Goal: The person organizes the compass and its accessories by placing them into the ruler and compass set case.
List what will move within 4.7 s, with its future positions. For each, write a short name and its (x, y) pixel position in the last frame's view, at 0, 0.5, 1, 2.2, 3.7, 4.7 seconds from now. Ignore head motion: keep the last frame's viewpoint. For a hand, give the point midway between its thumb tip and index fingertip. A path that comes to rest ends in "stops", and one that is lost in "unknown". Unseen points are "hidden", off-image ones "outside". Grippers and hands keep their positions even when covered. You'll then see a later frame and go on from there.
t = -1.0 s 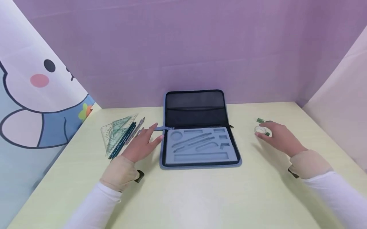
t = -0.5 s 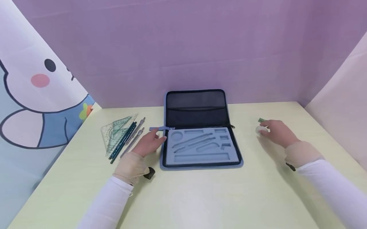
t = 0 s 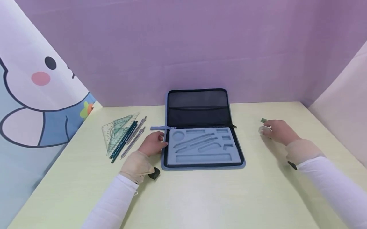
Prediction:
white tape roll: (265, 130) (265, 130) (257, 130) (206, 129) (178, 135) (178, 136)
right hand: (262, 129) (261, 130) (255, 129) (203, 129) (175, 135) (175, 137)

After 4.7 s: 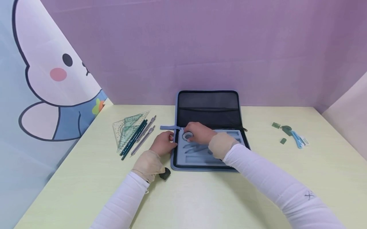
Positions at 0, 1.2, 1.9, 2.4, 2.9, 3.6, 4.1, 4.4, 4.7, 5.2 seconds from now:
long green eraser: (287, 132) (287, 132) (287, 132) hidden hidden hidden (284, 129) (282, 129) (278, 128) (265, 125)
right hand: (185, 138) (187, 137) (205, 129) (239, 123) (270, 123) unknown

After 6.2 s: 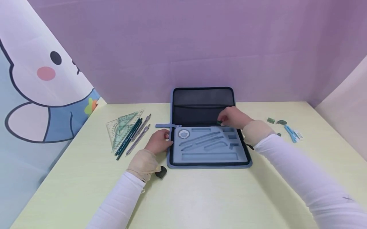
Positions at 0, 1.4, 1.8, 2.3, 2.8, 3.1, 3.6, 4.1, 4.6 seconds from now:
long green eraser: (220, 123) (203, 129) stops
right hand: (220, 123) (203, 131) (203, 130) (205, 129) (219, 127) (234, 124) (260, 128) (274, 135) (276, 137)

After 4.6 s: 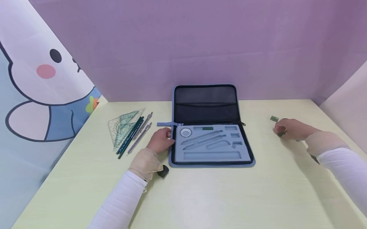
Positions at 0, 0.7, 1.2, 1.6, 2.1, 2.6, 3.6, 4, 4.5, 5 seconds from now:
short green eraser: (280, 134) (273, 134) (259, 131) (242, 129) (219, 127) (204, 127) (197, 128) stops
right hand: (280, 136) (272, 135) (260, 133) (242, 130) (218, 128) (204, 128) (197, 128) stops

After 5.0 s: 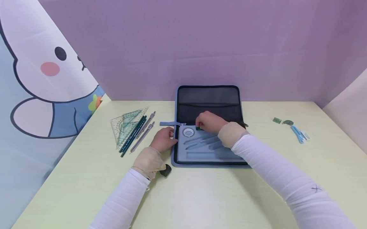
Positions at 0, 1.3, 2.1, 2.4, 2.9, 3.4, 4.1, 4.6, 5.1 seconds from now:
green pencil sharpener: (277, 120) (277, 120) (277, 120) (277, 120) (277, 120) (277, 120) (276, 119) (275, 119) (266, 120)
right hand: (197, 128) (205, 126) (239, 121) (250, 123) (268, 119) (276, 118) (276, 121) (275, 121) (266, 122)

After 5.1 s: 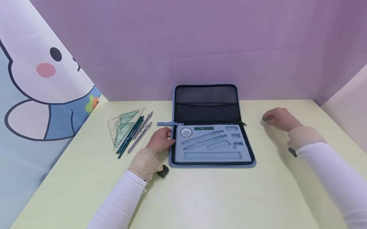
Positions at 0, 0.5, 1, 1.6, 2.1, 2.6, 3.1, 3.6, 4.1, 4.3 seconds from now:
green pencil sharpener: (264, 120) (256, 121) (248, 124) (239, 130) (235, 133) stops
right hand: (265, 120) (255, 122) (247, 126) (238, 131) (234, 135) (234, 135) (234, 136) (234, 136) (235, 136) (238, 135)

